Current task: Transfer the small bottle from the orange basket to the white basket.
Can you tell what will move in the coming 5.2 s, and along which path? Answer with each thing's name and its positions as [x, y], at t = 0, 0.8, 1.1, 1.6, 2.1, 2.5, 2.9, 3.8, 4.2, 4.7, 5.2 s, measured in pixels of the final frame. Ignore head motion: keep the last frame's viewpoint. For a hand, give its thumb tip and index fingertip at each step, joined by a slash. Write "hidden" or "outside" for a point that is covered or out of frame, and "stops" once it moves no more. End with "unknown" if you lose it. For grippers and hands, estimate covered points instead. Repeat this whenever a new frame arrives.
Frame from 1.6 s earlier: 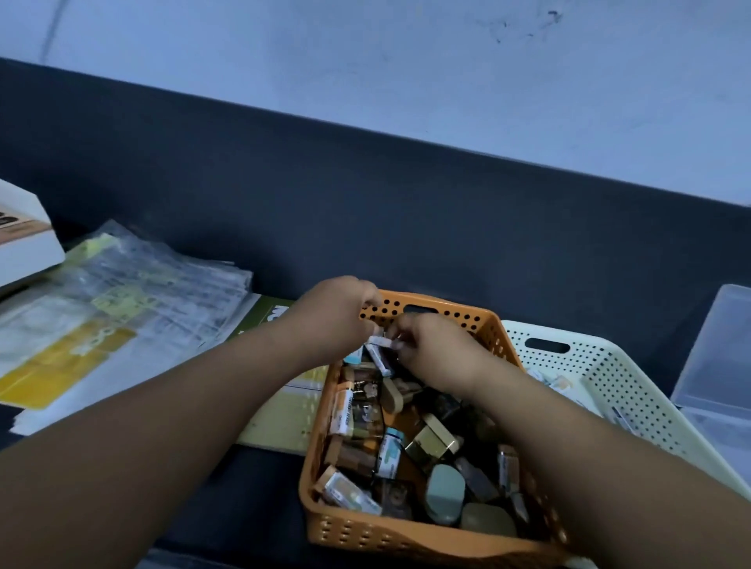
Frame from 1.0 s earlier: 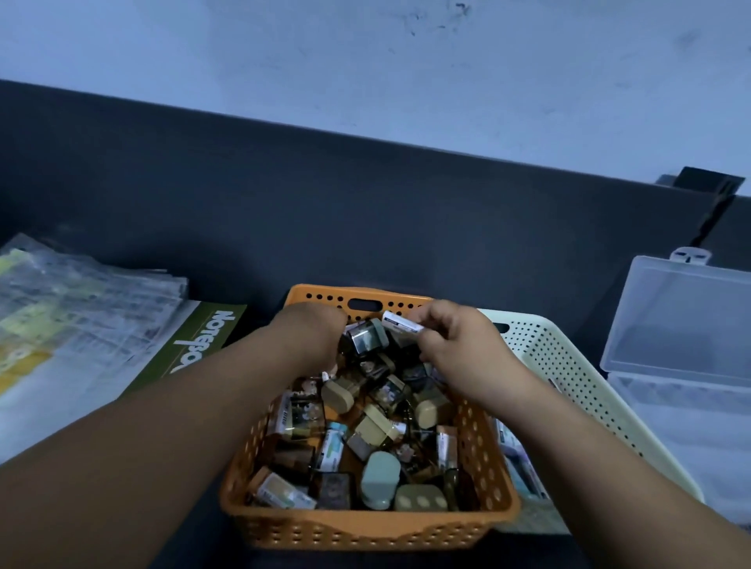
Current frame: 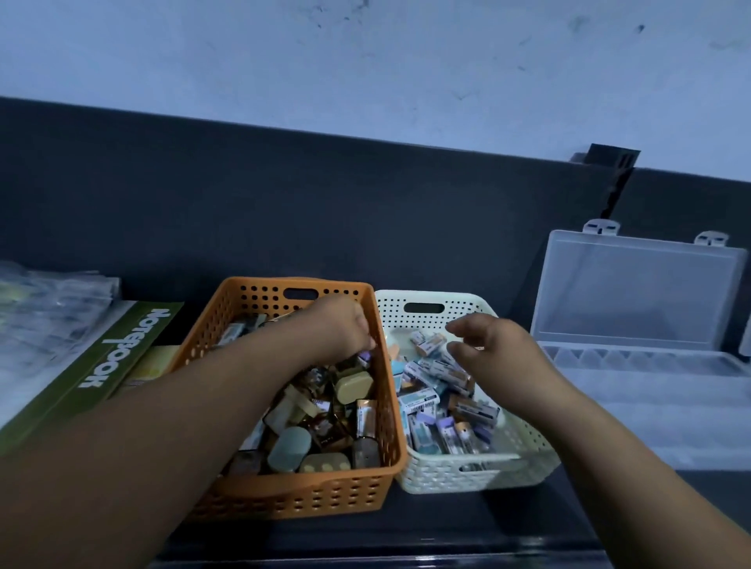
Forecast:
small purple-capped bottle: [365, 355] [408, 341] hidden hidden hidden hidden hidden hidden hidden hidden hidden
small orange-capped bottle: [366, 418] [366, 418] [366, 418] [366, 418] [349, 386] [401, 342] hidden hidden hidden hidden hidden
small teal-capped bottle: [253, 435] [253, 435] [253, 435] [253, 435] [253, 435] [255, 407] [257, 375] hidden hidden hidden hidden
small purple-capped bottle: hidden hidden hidden hidden [285, 312] [285, 312] [285, 312] [285, 312] [285, 312] [295, 317] [324, 304]
left hand: [376, 341]/[371, 344] [412, 311]/[402, 323] [341, 328]/[336, 324] [269, 382]/[270, 385] [265, 423]/[282, 406] [260, 443]/[267, 415] [277, 378]/[267, 365] [273, 300]/[281, 290] [266, 303]/[287, 288] [289, 314]/[295, 311] [333, 295]/[324, 284]
right hand: [450, 339]/[444, 325] [445, 322]/[436, 308] [374, 358]/[368, 342] [368, 403]/[351, 402] [350, 377]/[348, 371] [403, 345]/[410, 342] [371, 348]/[370, 329] [350, 321]/[355, 290] [309, 335]/[293, 309] [330, 366]/[294, 323] [314, 321]/[314, 297]

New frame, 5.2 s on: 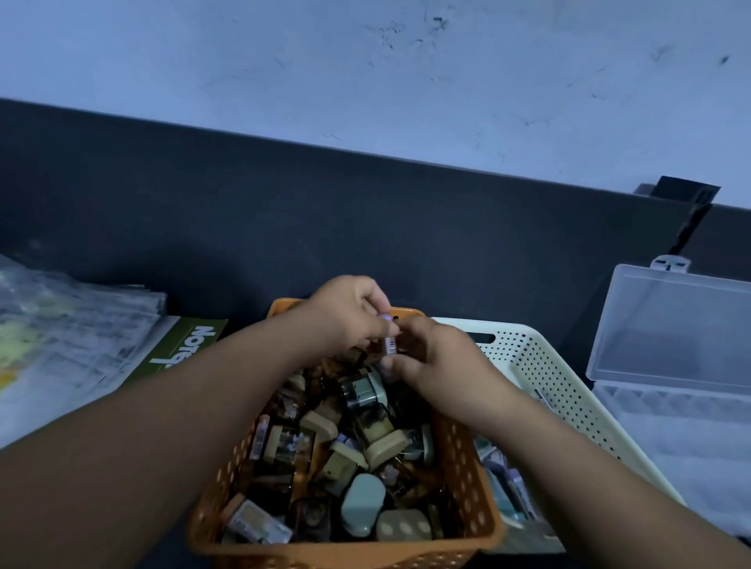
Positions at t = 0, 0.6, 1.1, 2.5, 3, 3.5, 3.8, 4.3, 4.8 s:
small orange-capped bottle: [259, 438] [259, 438] [259, 438] [259, 438] [259, 438] [259, 438] [264, 445] [282, 441] [300, 402]
left hand: [399, 328]/[391, 315] [360, 320]/[359, 307] [281, 358]/[289, 331] [298, 376]/[302, 328] [268, 366]/[298, 332] [271, 369]/[288, 326] [271, 363]/[288, 325] [268, 369]/[286, 325] [279, 374]/[291, 325]
right hand: [382, 357]/[380, 329] [442, 353]/[441, 330] [276, 365]/[282, 354] [427, 339]/[442, 306] [272, 440]/[268, 394] [275, 425]/[281, 429] [279, 444]/[245, 433] [303, 445]/[264, 439] [303, 409]/[304, 405]

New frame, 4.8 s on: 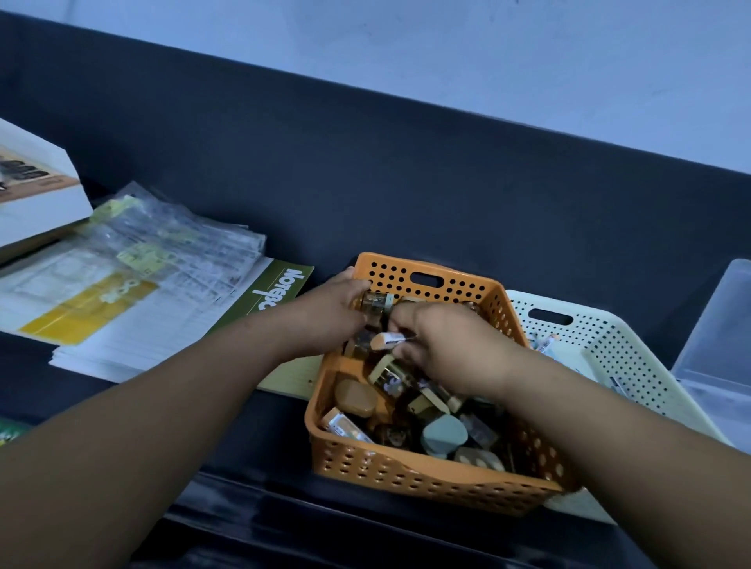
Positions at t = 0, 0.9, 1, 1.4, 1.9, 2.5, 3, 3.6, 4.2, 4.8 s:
small purple-capped bottle: [426, 387] [426, 387] [426, 387] [426, 387] [442, 396] [510, 337] hidden hidden hidden hidden
small orange-capped bottle: [345, 428] [345, 428] [345, 428] [345, 428] [345, 428] [345, 428] [345, 428] [345, 428] [390, 400] [588, 428]
left hand: [368, 315]/[380, 275] [357, 353]/[377, 307] [363, 355]/[383, 310] [418, 357]/[442, 360] [433, 382]/[449, 385] [504, 362]/[497, 340] [445, 342]/[452, 332] [394, 337]/[407, 323] [395, 325]/[408, 311] [470, 418]/[479, 363]
right hand: [389, 347]/[392, 343] [450, 424]/[431, 381] [438, 419]/[416, 389] [487, 366]/[455, 329] [487, 377]/[470, 342] [508, 340]/[511, 336] [521, 360]/[512, 334] [408, 388]/[392, 363] [388, 410]/[386, 402] [556, 368]/[569, 337]

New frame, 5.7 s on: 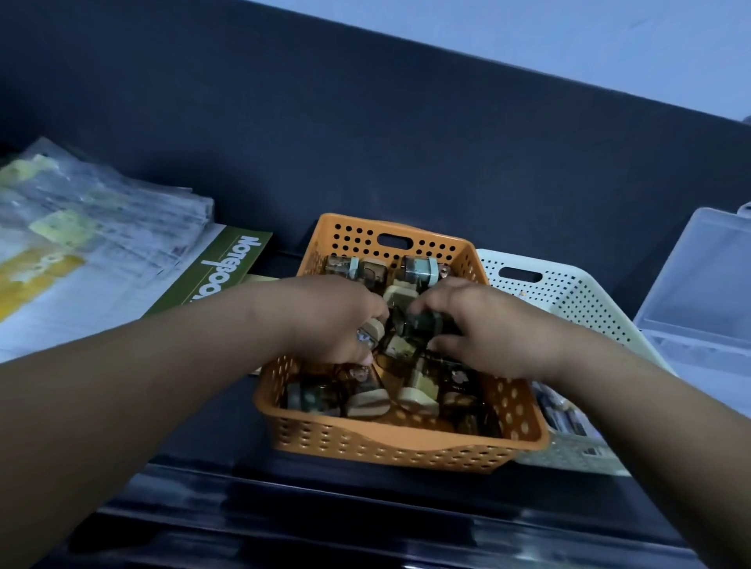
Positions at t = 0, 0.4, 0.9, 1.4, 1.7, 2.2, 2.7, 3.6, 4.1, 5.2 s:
left hand: [375, 357]/[395, 311] [370, 326]/[403, 300] [366, 312]/[398, 289] [355, 274]/[382, 265] [386, 307]/[388, 265] [373, 306]/[384, 269] [362, 303]/[392, 284] [346, 419]/[378, 306] [331, 409]/[374, 309] [545, 361]/[531, 304]
right hand: [425, 343]/[400, 304] [464, 334]/[439, 353] [453, 312]/[404, 282] [440, 301]/[397, 262] [409, 331]/[385, 277] [416, 296]/[411, 252] [433, 325]/[408, 272] [406, 413]/[384, 296] [421, 424]/[385, 306] [560, 360]/[555, 297]

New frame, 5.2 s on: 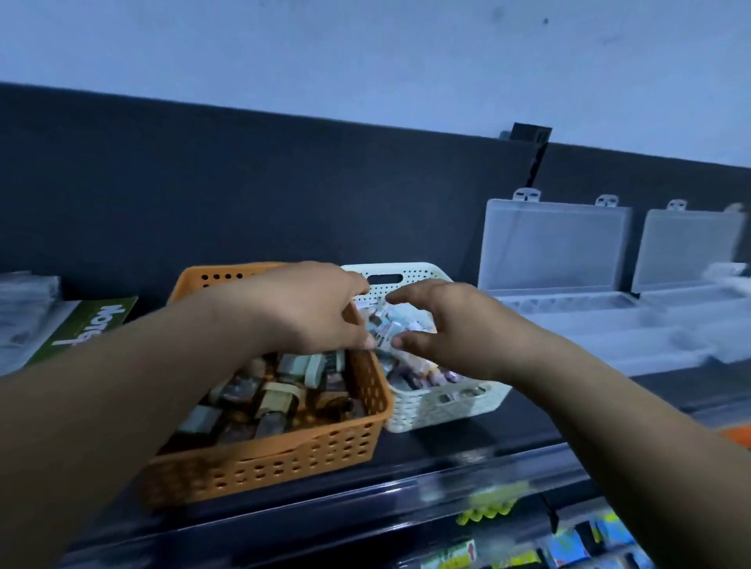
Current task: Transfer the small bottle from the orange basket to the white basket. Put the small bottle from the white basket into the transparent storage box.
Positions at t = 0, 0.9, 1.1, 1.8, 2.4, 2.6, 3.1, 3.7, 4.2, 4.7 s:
small orange-capped bottle: hidden hidden hidden hidden hidden hidden hidden [591, 289] [607, 301] [616, 301]
left hand: [378, 338]/[368, 297] [454, 355]/[417, 322] [444, 350]/[413, 328] [438, 346]/[421, 329] [458, 339]/[442, 314] [460, 337]/[444, 308] [441, 348]/[446, 325] [522, 303]/[508, 319] [537, 312]/[539, 316] [496, 365]/[493, 373]
right hand: [390, 334]/[382, 288] [514, 373]/[488, 341] [501, 369]/[479, 342] [514, 360]/[518, 365] [546, 360]/[552, 362] [549, 333]/[535, 325] [572, 328]/[551, 313] [583, 298]/[566, 288] [608, 292]/[613, 296] [621, 291]/[626, 296]

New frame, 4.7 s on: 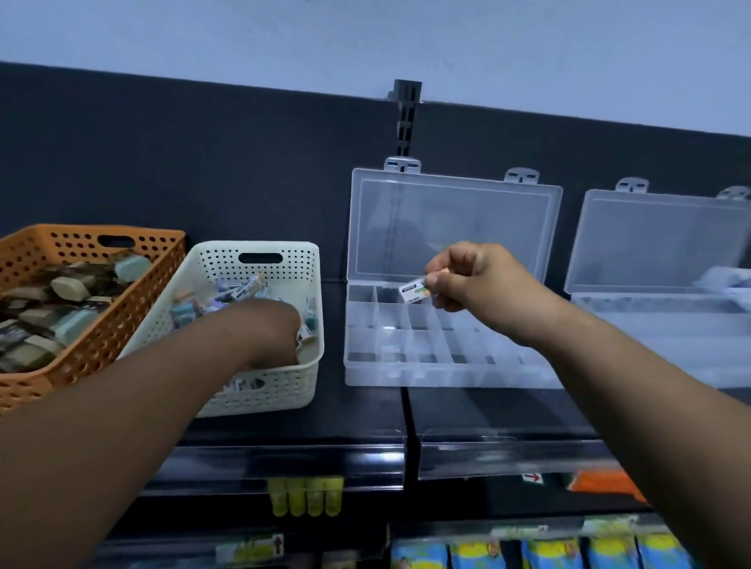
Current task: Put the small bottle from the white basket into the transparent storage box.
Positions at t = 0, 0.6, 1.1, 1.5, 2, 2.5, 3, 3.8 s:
small orange-capped bottle: [420, 289] [484, 304] [630, 330] [740, 378] outside outside [739, 405] [618, 348]
small purple-capped bottle: hidden [324, 286] [489, 347] hidden hidden hidden hidden [553, 346]
left hand: [288, 350]/[278, 357] [338, 281]/[320, 282] [497, 316]/[475, 340] [616, 372]/[626, 383] [696, 386]/[688, 393] [706, 449]/[667, 419] [680, 432]/[653, 413] [559, 331]/[557, 321]
right hand: [431, 277]/[431, 284] [499, 292]/[501, 299] [655, 319]/[643, 323] [745, 346]/outside [741, 372]/outside [748, 383]/outside [721, 379]/[732, 394] [610, 341]/[620, 331]

